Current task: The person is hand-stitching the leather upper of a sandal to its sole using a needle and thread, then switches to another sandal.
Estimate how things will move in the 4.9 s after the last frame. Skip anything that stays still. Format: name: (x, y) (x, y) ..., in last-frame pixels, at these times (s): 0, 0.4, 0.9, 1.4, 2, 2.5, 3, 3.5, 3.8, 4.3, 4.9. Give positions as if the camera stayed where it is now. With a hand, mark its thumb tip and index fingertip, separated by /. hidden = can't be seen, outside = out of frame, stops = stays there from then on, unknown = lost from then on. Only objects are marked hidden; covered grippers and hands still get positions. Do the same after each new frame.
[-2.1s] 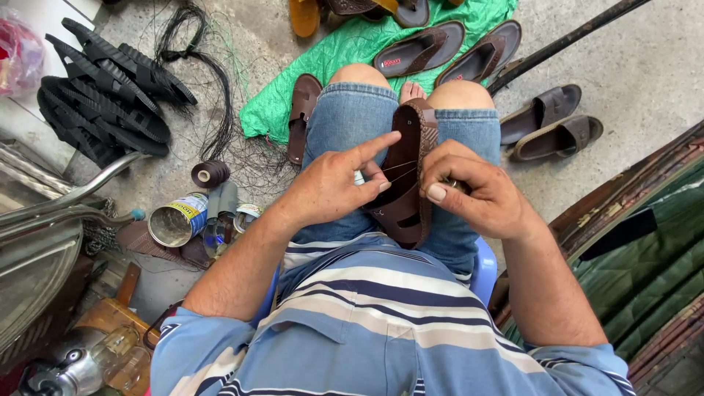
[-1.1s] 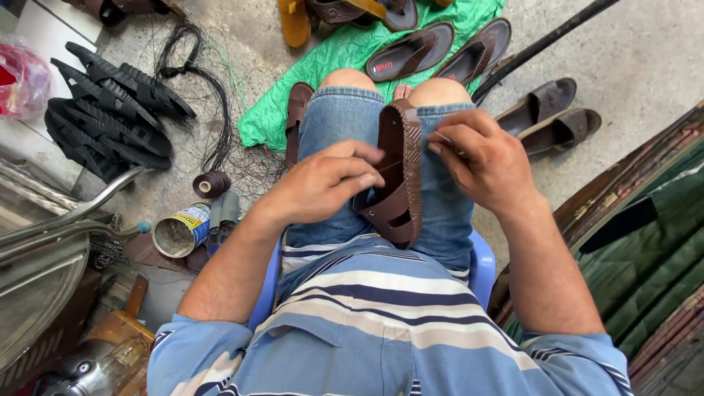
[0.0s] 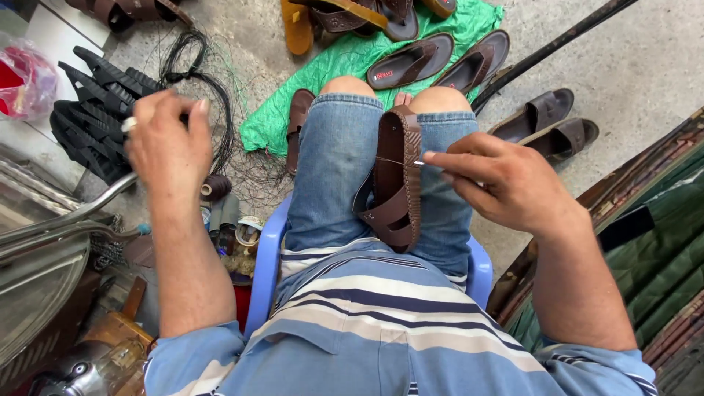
stitching awl: (429, 165) (419, 161) (419, 161) (423, 165) (454, 172) (453, 167) (449, 159) (446, 152) (458, 161) (445, 163) (423, 159)
thin stitching thread: (387, 161) hidden hidden hidden (400, 160) (396, 167) (390, 161) (390, 169) (425, 157) hidden hidden
left hand: (204, 102)/(193, 110) (397, 178)/(398, 157) (405, 169)/(409, 162) (394, 171)/(403, 165) (393, 157)/(426, 134) (387, 184)/(405, 136) (373, 151)/(381, 131) (367, 186)/(374, 187) (395, 178)/(397, 151) (421, 183)/(425, 173) (402, 174)/(402, 151)
right hand: (454, 176)/(425, 156) (441, 172)/(417, 158) (434, 171)/(421, 159) (426, 172)/(415, 160) (467, 186)/(445, 156) (426, 176)/(425, 171) (464, 124)/(475, 122) (433, 156)/(434, 147) (429, 160)/(428, 151) (426, 182)/(425, 156) (447, 171)/(417, 154)

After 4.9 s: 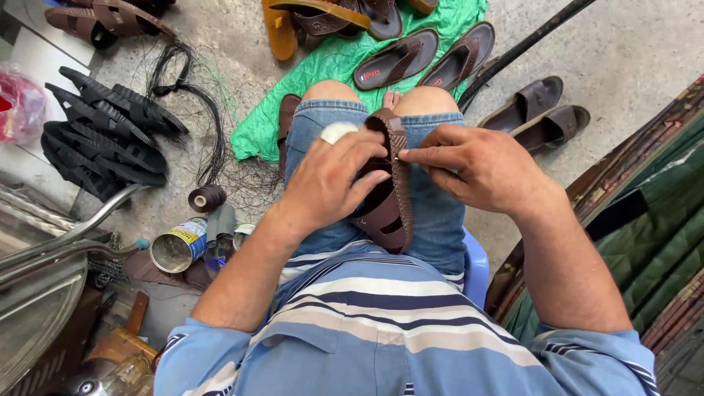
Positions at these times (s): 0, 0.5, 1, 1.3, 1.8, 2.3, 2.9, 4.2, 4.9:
stitching awl: (407, 158) (400, 159) (395, 156) (402, 158) (419, 158) (437, 159) (423, 154) (438, 158) (401, 152)
thin stitching thread: hidden hidden (381, 172) (395, 165) (420, 153) hidden hidden hidden hidden
left hand: (386, 176)/(384, 152) (395, 168)/(393, 161) (368, 185)/(371, 181) (385, 174)/(396, 162) (377, 149)/(404, 130) (378, 174)/(394, 139) (365, 157)/(378, 139) (389, 180)/(391, 137) (385, 177)/(384, 151)
right hand: (432, 169)/(400, 154) (413, 170)/(400, 150) (414, 175)/(399, 159) (414, 168)/(402, 156) (483, 171)/(447, 143) (419, 166)/(413, 168) (389, 159)/(383, 149) (417, 163)/(418, 155) (435, 166)/(399, 149)

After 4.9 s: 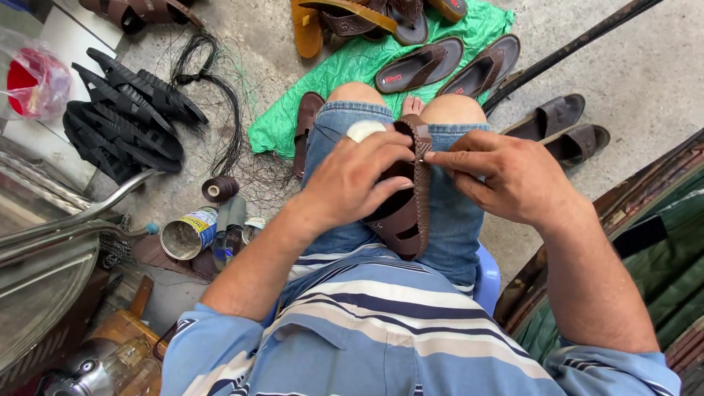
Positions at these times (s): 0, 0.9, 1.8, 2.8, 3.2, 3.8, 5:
stitching awl: (427, 160) (425, 160) (427, 156) (473, 157) (437, 159) (431, 158) (420, 152)
thin stitching thread: hidden hidden hidden (411, 167) (387, 162) hidden hidden
left hand: (410, 182)/(412, 157) (415, 173)/(415, 165) (404, 161)/(433, 134) (412, 185)/(420, 147) (337, 174)/(337, 131) (420, 175)/(417, 166) (405, 168)/(412, 135)
right hand: (460, 176)/(425, 156) (448, 169)/(423, 157) (445, 184)/(429, 160) (498, 180)/(471, 151) (466, 178)/(436, 155) (459, 173)/(430, 152) (435, 162)/(424, 149)

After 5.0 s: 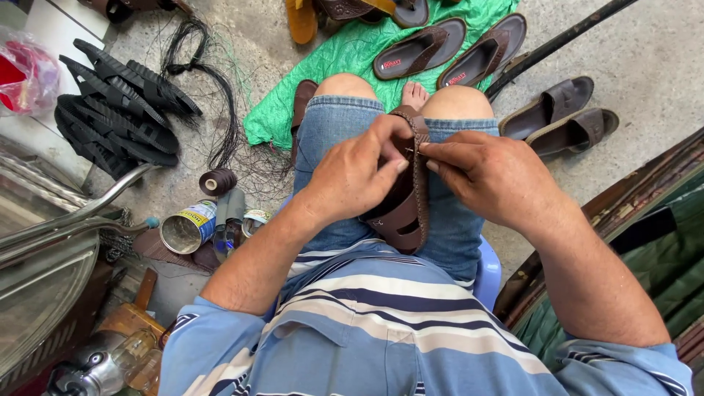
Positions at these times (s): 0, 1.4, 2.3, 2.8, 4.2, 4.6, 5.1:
stitching awl: (418, 151) outside (472, 165) (465, 137) (415, 148) (417, 148) (423, 148)
thin stitching thread: hidden (397, 158) (434, 161) (394, 154) hidden hidden hidden
left hand: (402, 168)/(409, 133) (377, 170)/(384, 156) (394, 167)/(401, 148) (223, 102)/(213, 109) (412, 167)/(410, 152) (383, 172)/(386, 170) (405, 163)/(430, 129)
right hand: (433, 162)/(422, 148) outside (443, 166)/(440, 157) (488, 167)/(467, 132) (433, 156)/(422, 143) (445, 160)/(429, 151) (439, 169)/(422, 151)

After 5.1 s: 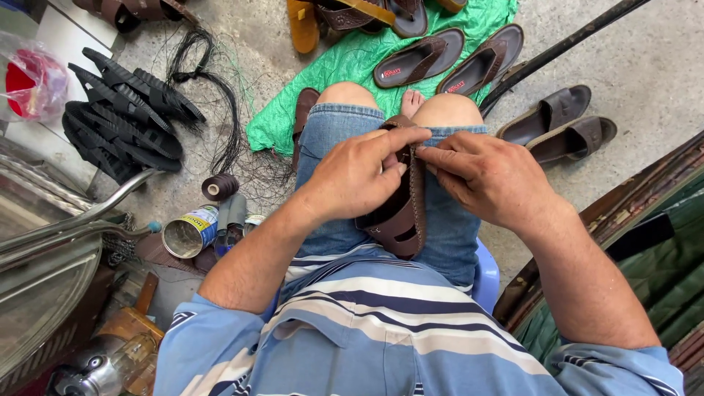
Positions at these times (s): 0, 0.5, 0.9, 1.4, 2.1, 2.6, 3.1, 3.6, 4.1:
brown leather slide sandal: (399, 190) (399, 190) (398, 191) (399, 190) (396, 190) (384, 195) (384, 195) (398, 199) (400, 201)
stitching awl: (419, 152) (473, 157) (461, 166) (488, 138) (479, 142) (473, 145) (480, 138) (485, 160) (464, 211)
thin stitching thread: hidden hidden (400, 171) (399, 166) (395, 160) (414, 154) (427, 138) (437, 158) hidden
left hand: (401, 166)/(426, 133) (402, 169)/(425, 137) (389, 187)/(406, 131) (380, 187)/(394, 130) (373, 173)/(383, 163) (319, 183)/(357, 196) (371, 205)/(372, 147) (403, 199)/(401, 145) (406, 214)/(411, 175)
right hand: (435, 172)/(419, 155) (436, 160)/(437, 148) (431, 174)/(431, 182) (462, 142)/(457, 119) (556, 103)/(547, 68) (436, 144)/(429, 131) (448, 138)/(440, 123) (461, 151)/(449, 139) (439, 197)/(430, 187)

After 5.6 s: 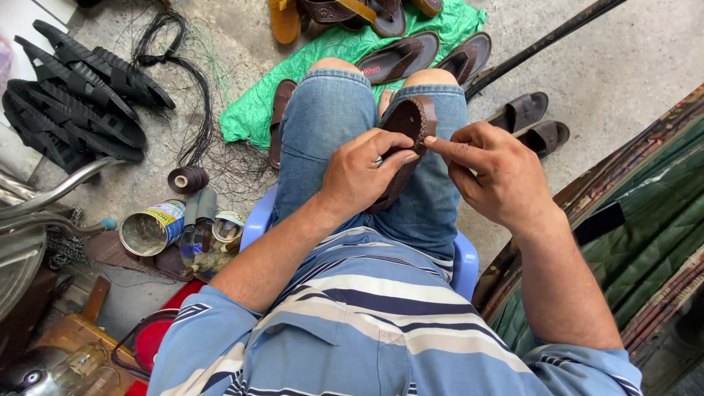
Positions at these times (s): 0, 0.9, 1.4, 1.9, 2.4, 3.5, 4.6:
brown leather slide sandal: (404, 148) (413, 110) (409, 128) (415, 140) (407, 144) (402, 169) (399, 174)
stitching awl: (427, 144) (445, 125) (425, 126) (420, 124) (456, 131) (473, 173) hidden
thin stitching thread: hidden hidden (408, 135) (408, 126) hidden (438, 124) hidden
left hand: (413, 155)/(411, 143) (433, 131)/(437, 125) (391, 140)/(396, 136) (400, 124)/(405, 99) (405, 117)/(428, 103) (416, 140)/(419, 107) (412, 138)/(422, 122)
right hand: (457, 160)/(427, 140) (462, 131)/(450, 125) (443, 140)/(433, 132) (437, 139)/(427, 127) (481, 158)/(459, 128) (488, 138)/(506, 94) outside

